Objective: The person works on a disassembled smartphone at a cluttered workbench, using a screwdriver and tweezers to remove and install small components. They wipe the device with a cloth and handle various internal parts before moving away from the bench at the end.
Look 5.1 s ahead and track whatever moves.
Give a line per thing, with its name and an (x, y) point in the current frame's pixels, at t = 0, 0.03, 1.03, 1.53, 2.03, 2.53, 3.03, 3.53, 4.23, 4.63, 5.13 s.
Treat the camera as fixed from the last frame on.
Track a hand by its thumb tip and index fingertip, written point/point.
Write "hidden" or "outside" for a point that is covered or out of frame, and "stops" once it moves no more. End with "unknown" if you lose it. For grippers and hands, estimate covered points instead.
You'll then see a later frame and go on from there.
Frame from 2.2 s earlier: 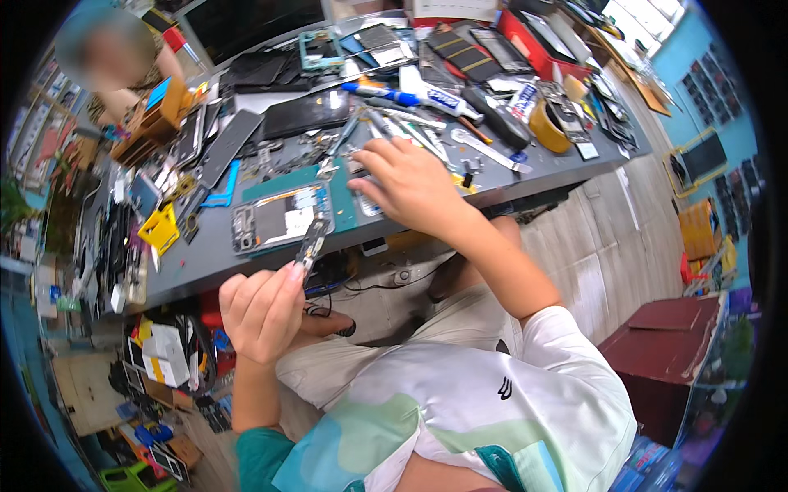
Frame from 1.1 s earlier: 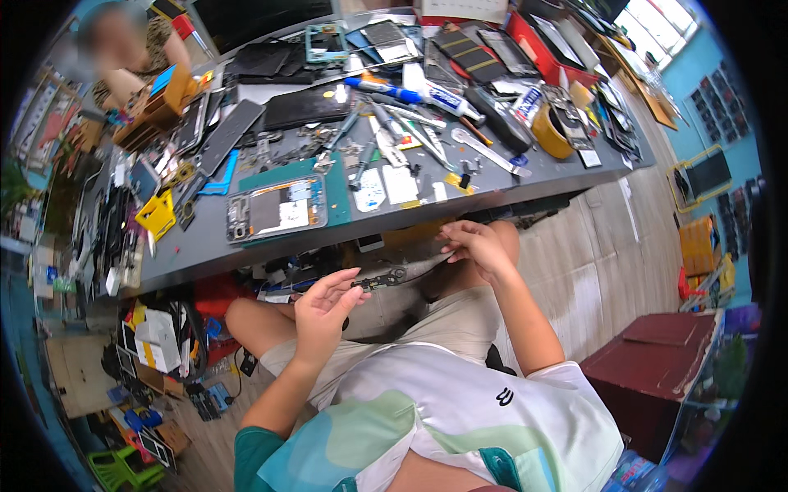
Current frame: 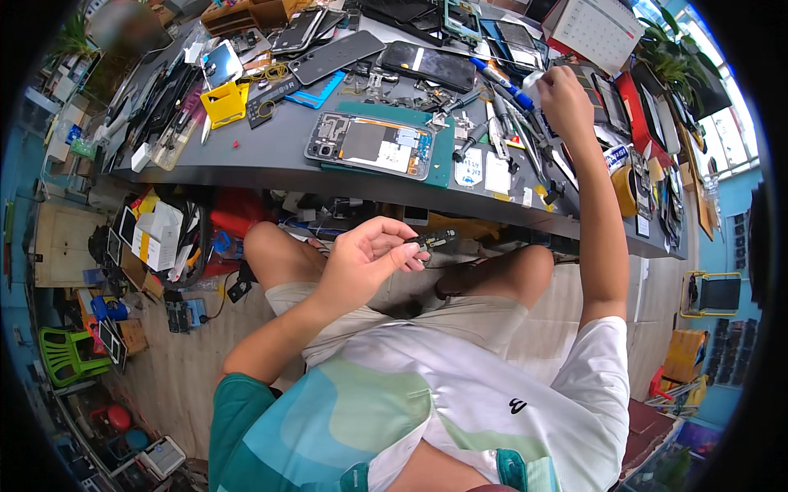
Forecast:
black phone speaker module: (435, 239) (434, 238) (442, 225) (435, 219) (436, 223) (430, 214) (437, 206) (436, 202) (372, 94) stops
white cleaning cloth: (534, 85) (534, 83) (463, 197) (451, 193) (433, 144) (432, 146) (431, 140) (443, 156) (486, 136) stops
left hand: (410, 248)/(413, 236) (411, 246)/(414, 233) (424, 230)/(421, 208) (416, 224)/(414, 201) (406, 226)/(402, 204) (401, 214)/(398, 195) (404, 207)/(400, 197) (401, 207)/(399, 192) (356, 98)/(361, 82) (404, 144)/(410, 133) (398, 152)/(398, 145)
right hand: (538, 79)/(546, 77) (541, 75)/(550, 73) (467, 221)/(465, 196) (461, 209)/(459, 194) (454, 174)/(434, 139) (445, 186)/(435, 150) (441, 182)/(426, 153) (452, 188)/(443, 161) (507, 144)/(514, 130) (507, 141)/(514, 131) (502, 140)/(509, 131)

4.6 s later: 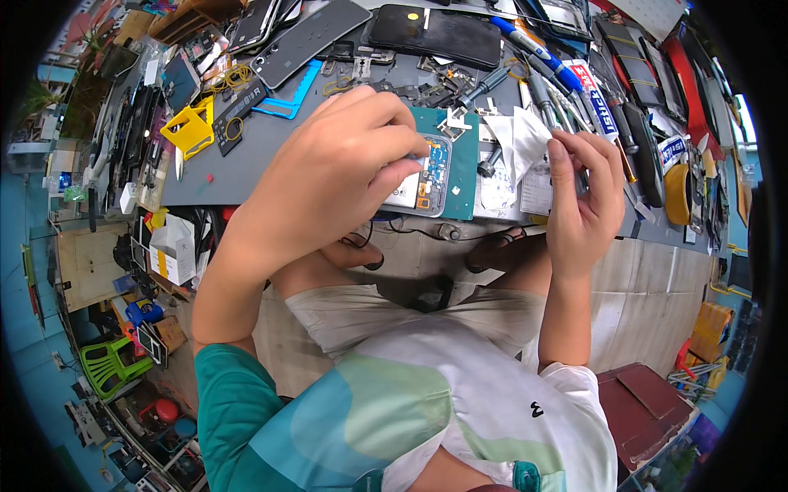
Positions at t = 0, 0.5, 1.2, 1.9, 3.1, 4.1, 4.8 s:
white cleaning cloth: (520, 140) (537, 147) (538, 150) (523, 152) (505, 174) stops
dark gray precision screwdriver: (490, 161) (490, 161) (490, 161) (490, 161) (555, 65) (308, 128) (318, 109)
left hand: (410, 164)/(417, 151) (402, 178)/(401, 169) (405, 188)/(397, 181) (287, 160)/(287, 132) (323, 192)/(310, 113) (333, 189)/(311, 112) (314, 148)/(308, 128)
right hand: (549, 147)/(558, 133) (543, 145)/(552, 134) (542, 144)/(551, 133) (543, 143)/(548, 134) (578, 35)/(575, 25) (315, 130)/(317, 112) (345, 120)/(320, 98)

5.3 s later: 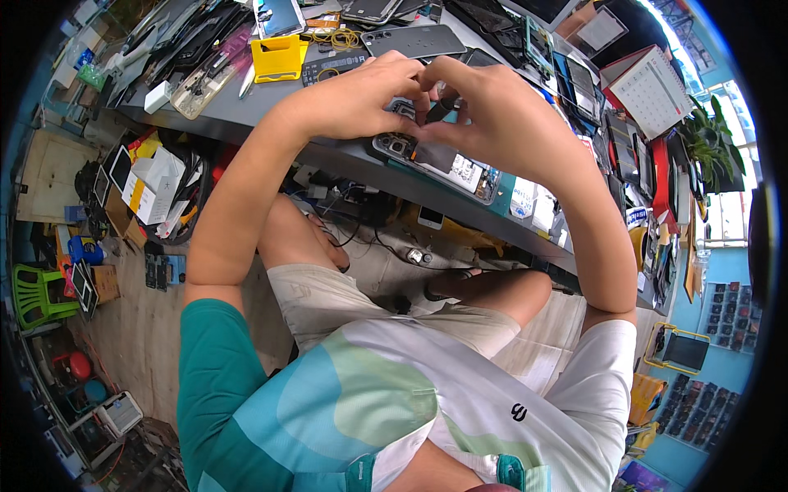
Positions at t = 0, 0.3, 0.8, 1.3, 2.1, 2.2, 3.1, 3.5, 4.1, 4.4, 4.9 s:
dark gray precision screwdriver: (441, 107) (445, 109) (547, 146) (556, 195) (555, 197) (555, 198) (557, 182) (492, 114) (473, 105) (467, 102) (464, 103)
left hand: (414, 134)/(414, 112) (413, 134)/(415, 116) (416, 132)/(411, 120) (419, 128)/(414, 111) (396, 131)/(414, 118) (398, 129)/(415, 115) (402, 31)/(399, 32) (407, 29)/(407, 25) (413, 125)/(418, 109) stops
right hand: (442, 122)/(441, 97) (442, 126)/(443, 111) (536, 156)/(546, 135) (543, 196)/(556, 183) (542, 199)/(554, 186) (542, 198)/(555, 186) (543, 183)/(553, 169) (478, 122)/(490, 103) (455, 116)/(466, 98) (455, 114)/(462, 95) (444, 106)/(457, 93)

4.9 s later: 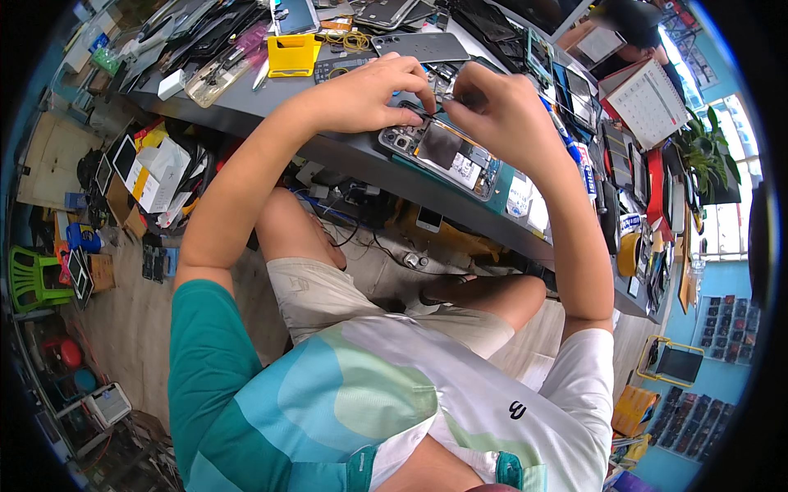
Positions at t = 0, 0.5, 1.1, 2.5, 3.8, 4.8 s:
dark gray precision screwdriver: (465, 106) (439, 93) (441, 94) (566, 200) (469, 127) hidden
left hand: (415, 125)/(424, 108) (414, 125)/(425, 95) (418, 116)/(430, 88) (424, 100)/(423, 90) (399, 162)/(422, 113) (396, 152)/(403, 106)
right hand: (447, 107)/(459, 97) (421, 96)/(425, 75) (419, 107)/(421, 76) (555, 195)/(566, 188) (442, 135)/(458, 121) (406, 114)/(397, 96)

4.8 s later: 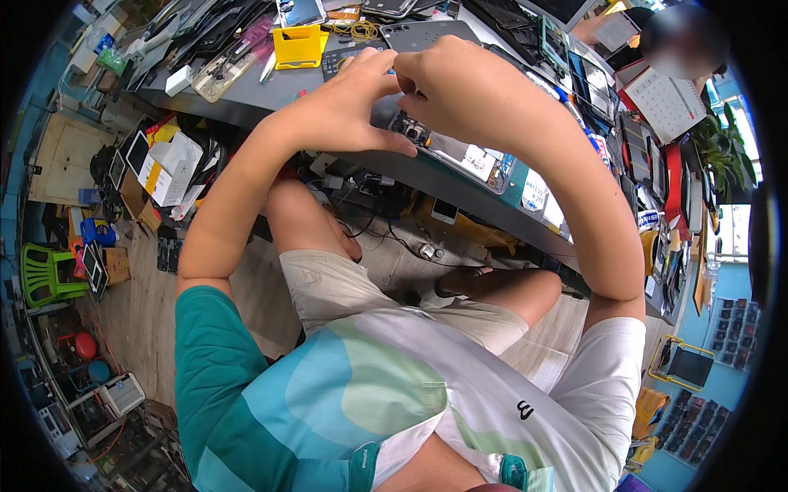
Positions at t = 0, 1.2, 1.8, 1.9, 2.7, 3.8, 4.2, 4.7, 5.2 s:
dark gray precision screwdriver: hidden (439, 95) (461, 131) (461, 131) hidden (438, 123) (451, 124) (481, 83) (456, 82)
left hand: (407, 142)/(414, 96) (407, 121)/(417, 103) (418, 131)/(418, 117) (419, 131)/(419, 117) (416, 28)/(414, 25) (407, 140)/(413, 127) (413, 144)/(417, 131) (418, 143)/(422, 132) (408, 32)/(407, 25)
right hand: (416, 103)/(407, 86) (425, 118)/(434, 92) (449, 148)/(457, 125) (448, 149)/(456, 126) (430, 128)/(428, 105) (424, 138)/(436, 109) (450, 137)/(448, 116) (466, 97)/(469, 73) (447, 98)/(448, 76)

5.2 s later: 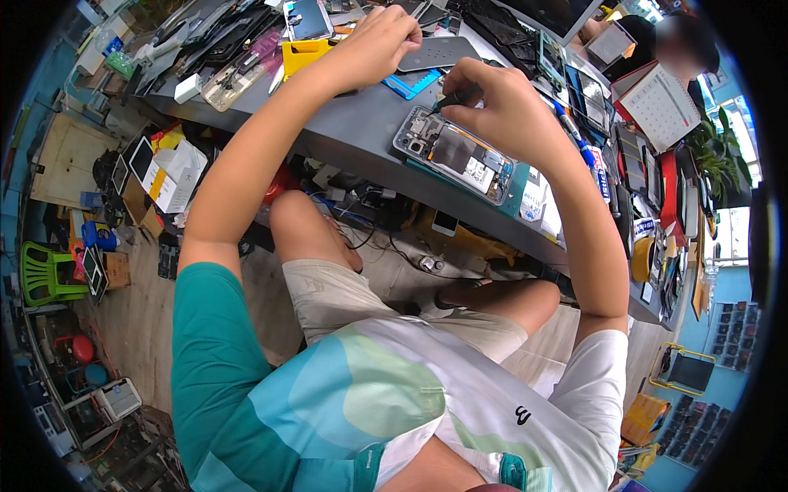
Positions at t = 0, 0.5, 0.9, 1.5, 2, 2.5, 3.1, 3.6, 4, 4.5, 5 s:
dark gray precision screwdriver: (457, 97) (457, 100) (453, 97) (435, 92) (441, 84) (440, 89) (463, 93) (480, 104) (458, 113) (455, 95) (452, 99)
left hand: (411, 48)/(410, 41) (424, 46)/(422, 41) (427, 47)/(424, 38) (426, 48)/(424, 34) (414, 42)/(413, 36) (420, 122)/(424, 98) (419, 126)/(419, 112) (426, 78)/(422, 69) (429, 49)/(425, 42) (434, 48)/(430, 42) (436, 44)/(431, 35)
right hand: (449, 112)/(450, 91) (450, 111)/(448, 91) (443, 108)/(448, 91) (425, 108)/(422, 79) (428, 105)/(427, 76) (428, 112)/(429, 80) (454, 109)/(454, 88) (462, 118)/(468, 101) (443, 128)/(448, 109) (440, 107)/(445, 90) (436, 112)/(441, 96)

